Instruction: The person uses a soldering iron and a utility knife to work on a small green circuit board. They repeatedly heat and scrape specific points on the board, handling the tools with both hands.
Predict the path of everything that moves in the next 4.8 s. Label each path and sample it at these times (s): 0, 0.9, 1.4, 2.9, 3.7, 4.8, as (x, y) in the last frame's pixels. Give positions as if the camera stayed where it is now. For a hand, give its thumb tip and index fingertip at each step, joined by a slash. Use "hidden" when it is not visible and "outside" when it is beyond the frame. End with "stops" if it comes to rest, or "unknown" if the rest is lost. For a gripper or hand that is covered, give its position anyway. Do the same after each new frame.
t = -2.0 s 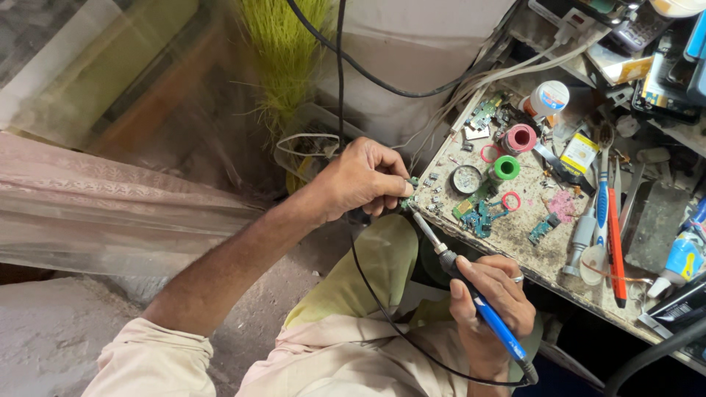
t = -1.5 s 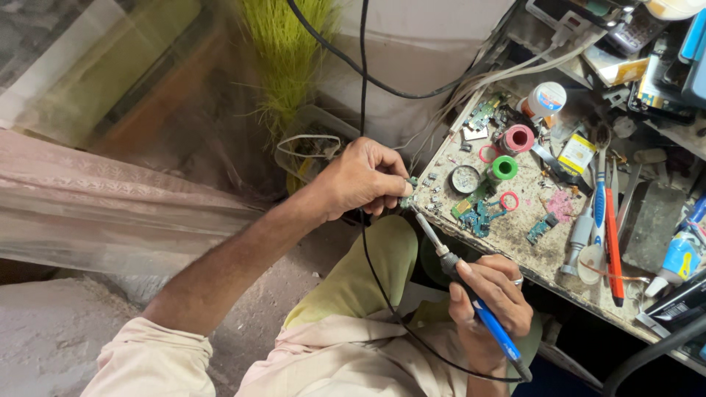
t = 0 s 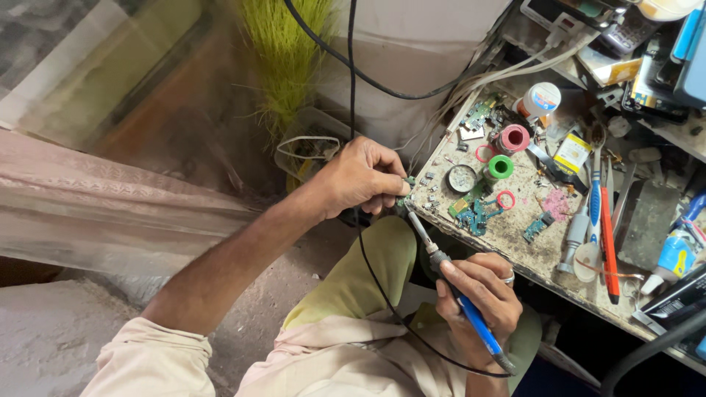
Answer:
blue soldering iron: (459, 293) (460, 290) (465, 291) (464, 289) (473, 292) (638, 297)
right hand: (439, 277)/(447, 263) (441, 279)/(451, 258) (445, 279)/(457, 258) (444, 279)/(456, 258) (454, 280)/(465, 259) (611, 279)/(639, 271)

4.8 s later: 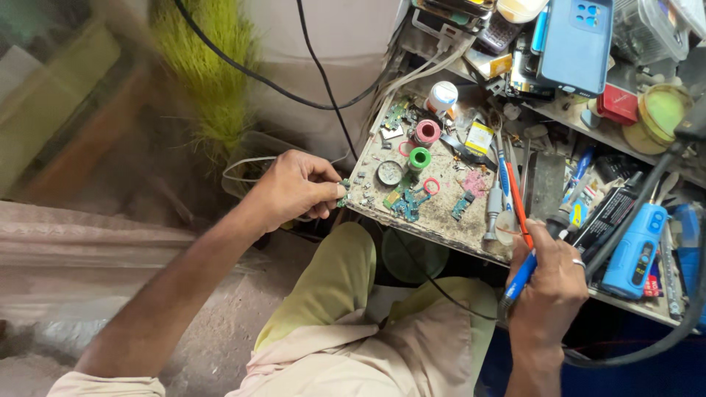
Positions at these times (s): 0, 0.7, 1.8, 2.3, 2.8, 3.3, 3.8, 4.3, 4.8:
blue soldering iron: (539, 247) (513, 253) (470, 236) (475, 236) (474, 235) (489, 235) (489, 262) (477, 267) (455, 260)
small green circuit board: (343, 194) (346, 181) (371, 177) (371, 178) (371, 179) (369, 180) (342, 192) stops
orange utility knife: (517, 203) (464, 207) (423, 198) (429, 201) (427, 201) (436, 205) (433, 231) (421, 236) (403, 229)
left hand: (342, 190)/(342, 192) (345, 180)/(347, 182) (367, 187)/(375, 165) (365, 188)/(377, 166) (365, 188)/(378, 167) (363, 189)/(374, 169) (340, 191)/(356, 174) (335, 197)/(347, 190) (335, 200)/(345, 188)
right hand: (519, 237)/(535, 225) (490, 241)/(508, 230) (447, 229)/(459, 217) (448, 232)/(461, 218) (448, 231)/(461, 217) (460, 233)/(478, 218) (462, 261)/(483, 248) (448, 265)/(467, 252) (430, 262)/(446, 247)

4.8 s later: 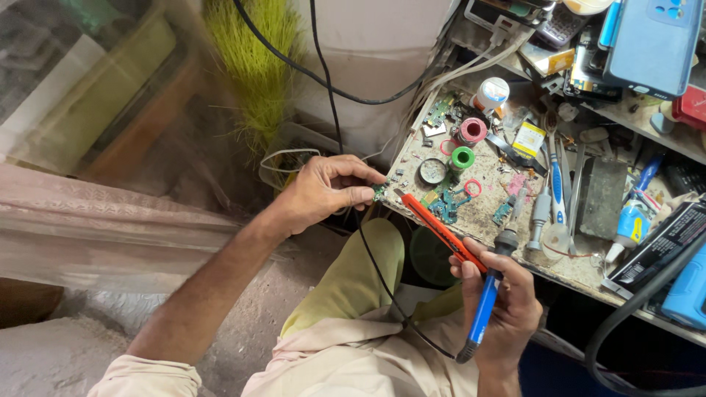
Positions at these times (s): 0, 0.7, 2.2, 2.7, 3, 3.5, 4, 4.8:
blue soldering iron: (496, 269) (491, 276) (476, 267) (510, 279) (579, 281) (648, 278) (585, 304) (562, 303)
orange utility knife: (441, 232) (438, 232) (425, 228) (454, 228) (565, 211) (619, 215) (596, 222) (596, 222)
white round desoldering wick spool: (556, 241) (556, 241) (556, 241) (556, 241) (556, 241) (556, 241) (502, 315) hidden
right hand: (467, 269)/(487, 255) (464, 270)/(482, 259) (456, 262)/(464, 253) (490, 262)/(507, 258) (567, 262)/(581, 260) (624, 254)/(648, 256) (561, 274)/(600, 250) (555, 279)/(566, 261)

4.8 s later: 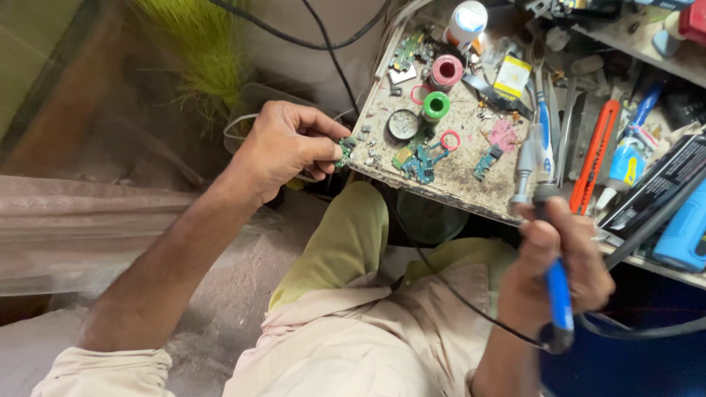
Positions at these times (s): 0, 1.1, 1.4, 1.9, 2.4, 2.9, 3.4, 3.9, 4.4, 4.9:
blue soldering iron: (552, 248) (477, 195) (489, 205) (421, 222) stops
right hand: (544, 223)/(557, 201) (465, 175)/(482, 154) (477, 186)/(491, 167) (409, 208)/(410, 193) (400, 208)/(404, 193) (396, 214)/(404, 196) (396, 210)/(403, 192) (393, 212)/(400, 192) (404, 212)/(409, 193) (401, 212)/(407, 193)

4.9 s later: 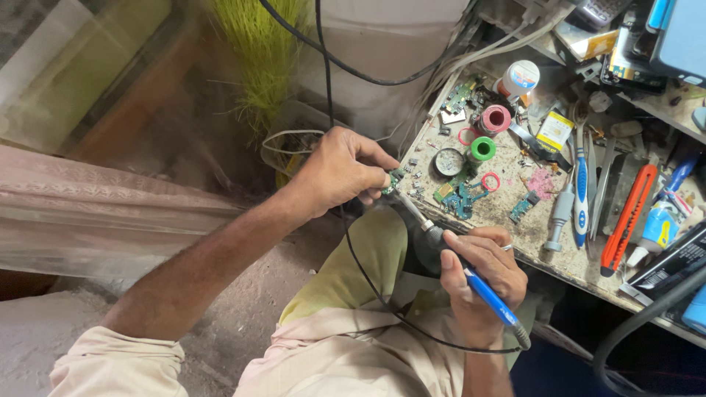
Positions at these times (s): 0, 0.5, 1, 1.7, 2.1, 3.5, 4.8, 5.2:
blue soldering iron: (461, 266) (461, 263) (459, 262) (535, 283) (535, 251) (487, 268) (463, 267) (459, 266)
right hand: (445, 250)/(453, 234) (442, 247)/(451, 231) (442, 246)/(450, 229) (522, 263)/(523, 245) (524, 230)/(544, 216) (475, 252)/(479, 238) (443, 250)/(453, 234) (438, 249)/(449, 233)

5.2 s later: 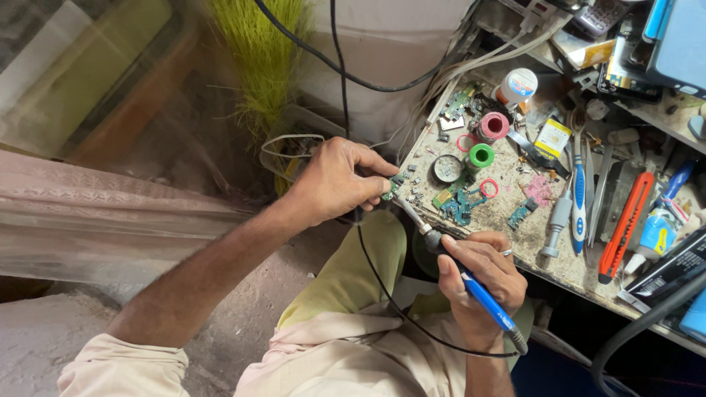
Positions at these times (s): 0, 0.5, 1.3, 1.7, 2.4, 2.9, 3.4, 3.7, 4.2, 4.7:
blue soldering iron: (459, 271) (463, 271) (460, 270) (460, 270) (466, 276) (461, 276) (463, 276) (458, 276) (467, 275) (471, 278)

